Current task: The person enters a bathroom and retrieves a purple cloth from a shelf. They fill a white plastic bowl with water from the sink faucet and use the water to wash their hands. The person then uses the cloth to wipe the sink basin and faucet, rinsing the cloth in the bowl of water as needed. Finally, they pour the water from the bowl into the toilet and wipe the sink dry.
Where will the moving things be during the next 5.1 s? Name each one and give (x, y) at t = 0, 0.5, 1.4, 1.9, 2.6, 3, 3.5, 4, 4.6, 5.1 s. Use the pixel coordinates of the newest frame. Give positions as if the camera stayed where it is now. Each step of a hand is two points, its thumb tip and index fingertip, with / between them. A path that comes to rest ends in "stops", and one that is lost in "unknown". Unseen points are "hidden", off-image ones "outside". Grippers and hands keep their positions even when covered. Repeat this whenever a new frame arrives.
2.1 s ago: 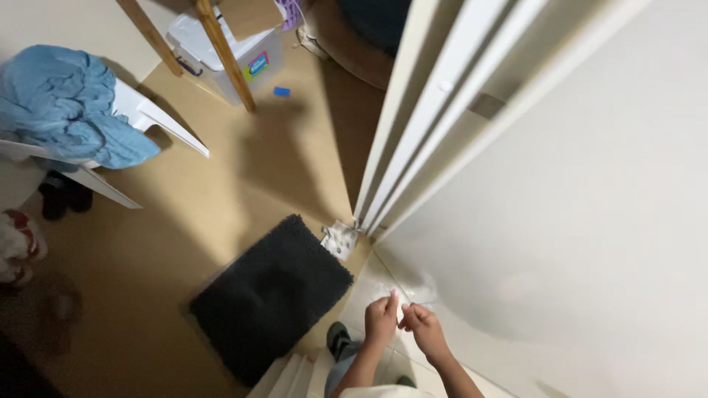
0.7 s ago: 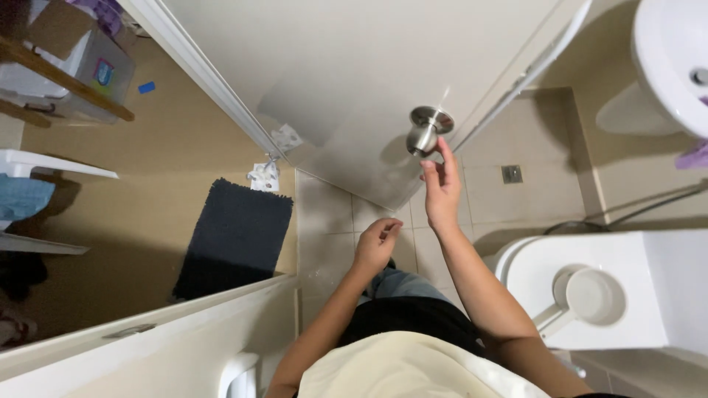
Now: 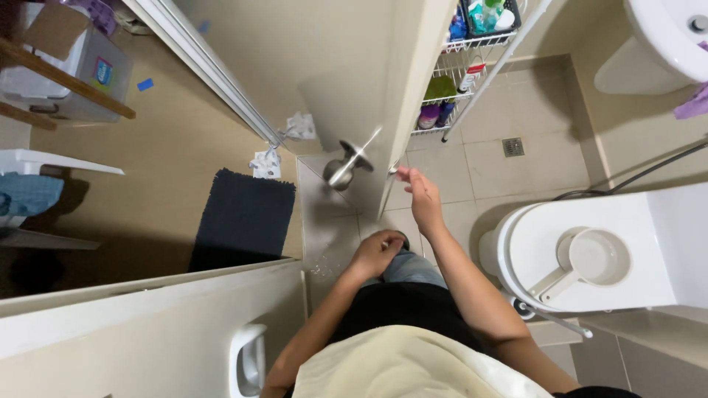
white door with metal knob: (332, 94) (150, 64) (164, 60) (123, 48) (63, 7) (43, 12) outside stops
left hand: (401, 244)/(404, 240) (368, 205)/(367, 192) (257, 164)/(233, 148) (246, 152)/(220, 133) (236, 128)/(192, 115) (236, 134)/(197, 116) (246, 161)/(205, 149) (243, 160)/(193, 150) (321, 190)/(324, 187) (453, 187)/(456, 205)
right hand: (414, 170)/(397, 169) (335, 158)/(337, 117) (220, 107)/(251, 95) (196, 100)/(233, 90) (178, 97)/(217, 76) (183, 101)/(204, 59) (212, 156)/(226, 112) (201, 164)/(208, 120) (322, 188)/(314, 178) (475, 209)/(477, 229)

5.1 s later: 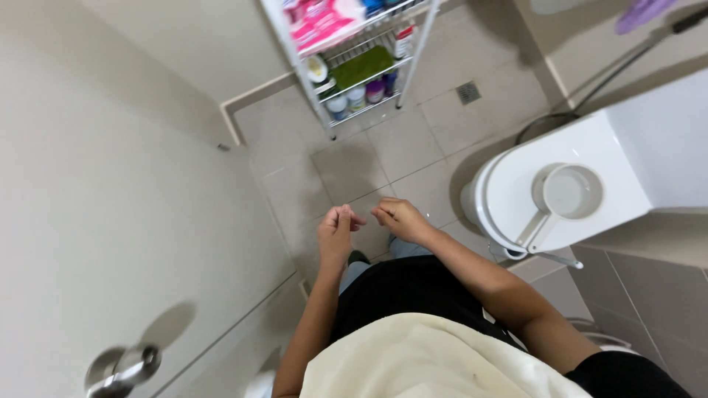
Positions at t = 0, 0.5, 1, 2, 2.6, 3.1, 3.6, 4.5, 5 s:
purple cloth: (644, 13) (644, 13) (644, 13) (644, 13) (644, 13) outside outside outside outside
left hand: (347, 204)/(357, 216) (491, 103)/(478, 141) (551, 121)/(563, 114) outside outside outside outside outside outside
right hand: (374, 210)/(384, 224) (513, 123)/(508, 143) (579, 151)/(574, 155) (644, 111)/(643, 108) outside outside outside outside (683, 1)/outside

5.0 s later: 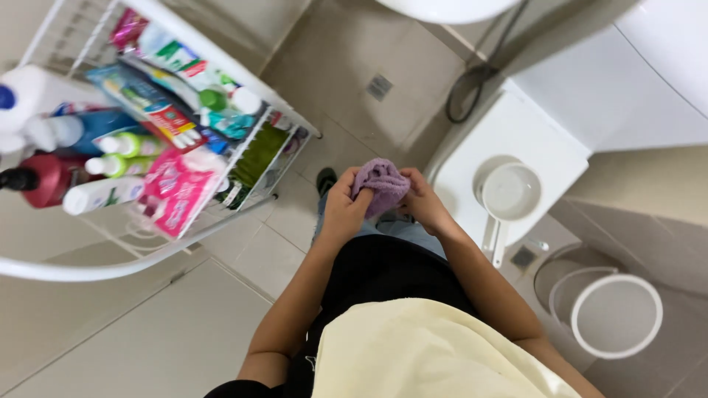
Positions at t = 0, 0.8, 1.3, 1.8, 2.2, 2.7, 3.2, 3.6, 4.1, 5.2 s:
purple cloth: (381, 185) outside outside (145, 10) stops
white plastic bowl with handle: (511, 192) (511, 192) (511, 192) (511, 192) (511, 192) (511, 192) (479, 180) (477, 185) (478, 173) (480, 56)
left hand: (373, 188)/(379, 177) (138, 11)/outside outside (164, 40)/(126, 14) (315, 124)/(317, 126) (411, 177)/(406, 200) (450, 211)/(447, 217) (453, 201)/(439, 207) (442, 181)/(435, 189) (425, 60)/(402, 81)
right hand: (397, 187)/(394, 176) outside outside outside (319, 107)/(312, 91) (459, 200)/(465, 193) (460, 224)/(469, 224) (439, 226)/(439, 221) (485, 217)/(482, 212) (504, 1)/(495, 12)

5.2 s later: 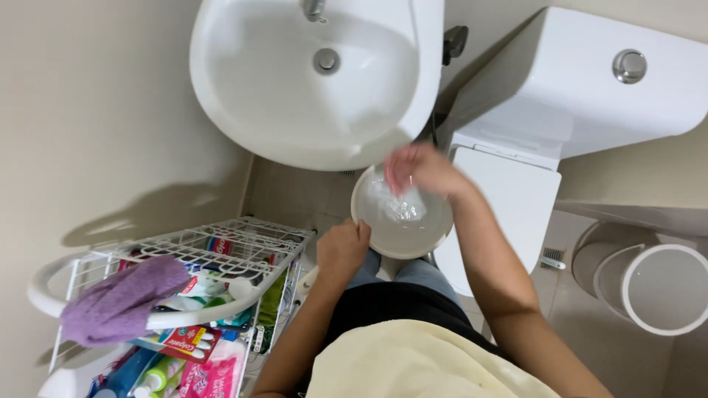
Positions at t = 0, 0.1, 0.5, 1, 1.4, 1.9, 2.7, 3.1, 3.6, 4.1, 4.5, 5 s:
white plastic bowl with handle: (402, 211) (385, 197) (310, 162) (305, 121) (307, 107) (304, 97) (313, 55) (313, 49) (327, 55) (329, 50) (308, 22) (308, 22)
left hand: (362, 223)/(352, 240) (342, 215)/(336, 234) (278, 190)/(279, 213) (285, 162)/(291, 184) (293, 154)/(299, 176) (288, 148)/(293, 167) (292, 106)/(275, 99) (283, 83)/(276, 75) (301, 74)/(297, 63) (307, 74)/(301, 63) (323, 70)/(323, 59) (309, 81)/(312, 74)
right hand: (396, 171)/(394, 185) (394, 98)/(383, 80) (329, 125)/(314, 117) (304, 24)/(294, 35) (351, 5)/outside (339, 32)/outside (340, 6)/outside (331, 16)/outside (313, 6)/(316, 8) (336, 77)/(336, 75) (331, 72)/(343, 81) (317, 19)/outside

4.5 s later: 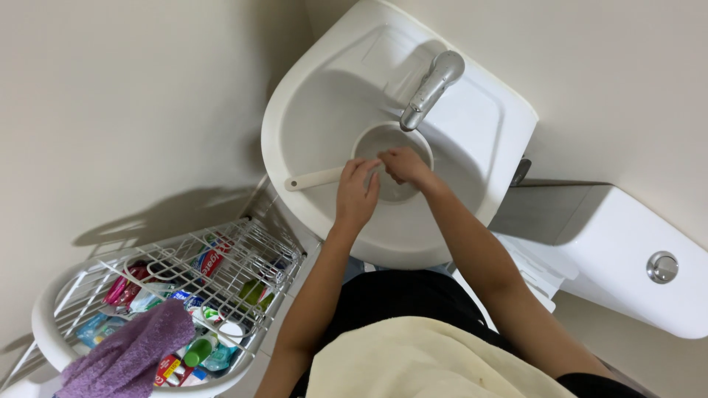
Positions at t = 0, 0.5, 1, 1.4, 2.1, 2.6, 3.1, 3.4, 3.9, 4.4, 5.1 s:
left hand: (376, 174)/(380, 162) (357, 180)/(363, 173) (370, 187)/(376, 180) (368, 189)/(375, 183) (370, 190)/(374, 183) (372, 190)/(376, 182) (364, 184)/(366, 179) (356, 185)/(361, 181) (378, 126)/(379, 110) (398, 108)/(401, 93) (384, 88)/(391, 114)
right hand: (378, 153)/(387, 169) (391, 122)/(405, 88) (368, 108)/(393, 117) (376, 112)/(402, 123) (399, 131)/(391, 104) (372, 107)/(384, 115) (353, 153)/(349, 143) (382, 156)/(387, 162) (401, 72)/(390, 83) (406, 82)/(396, 82) (388, 86)/(408, 103)

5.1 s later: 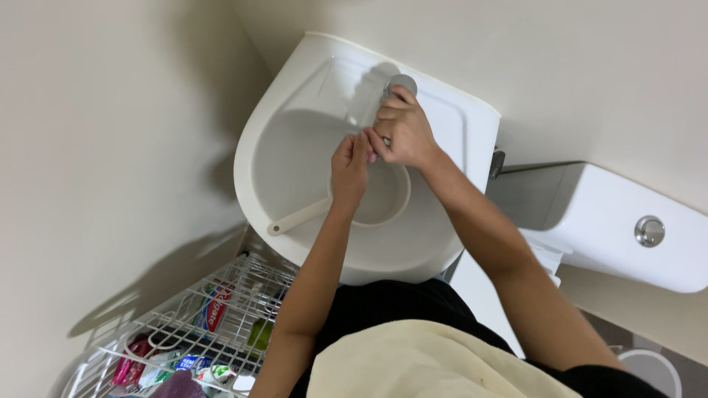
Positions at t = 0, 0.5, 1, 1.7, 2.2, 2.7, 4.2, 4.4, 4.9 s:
left hand: (361, 133)/(372, 155) (347, 127)/(351, 119) (374, 137)/(371, 116) (386, 137)/(386, 127) (383, 148)/(384, 124) (380, 159)/(381, 163) (382, 141)/(393, 116) (371, 123)/(366, 96) (363, 173)/(368, 162)
right hand: (365, 128)/(387, 139) (358, 122)/(381, 135) (384, 100)/(379, 109) (399, 89)/(386, 90) (399, 94)/(384, 86) (404, 86)/(400, 68) (383, 187)/(378, 183) (374, 189)/(372, 187) (373, 194)/(375, 207)

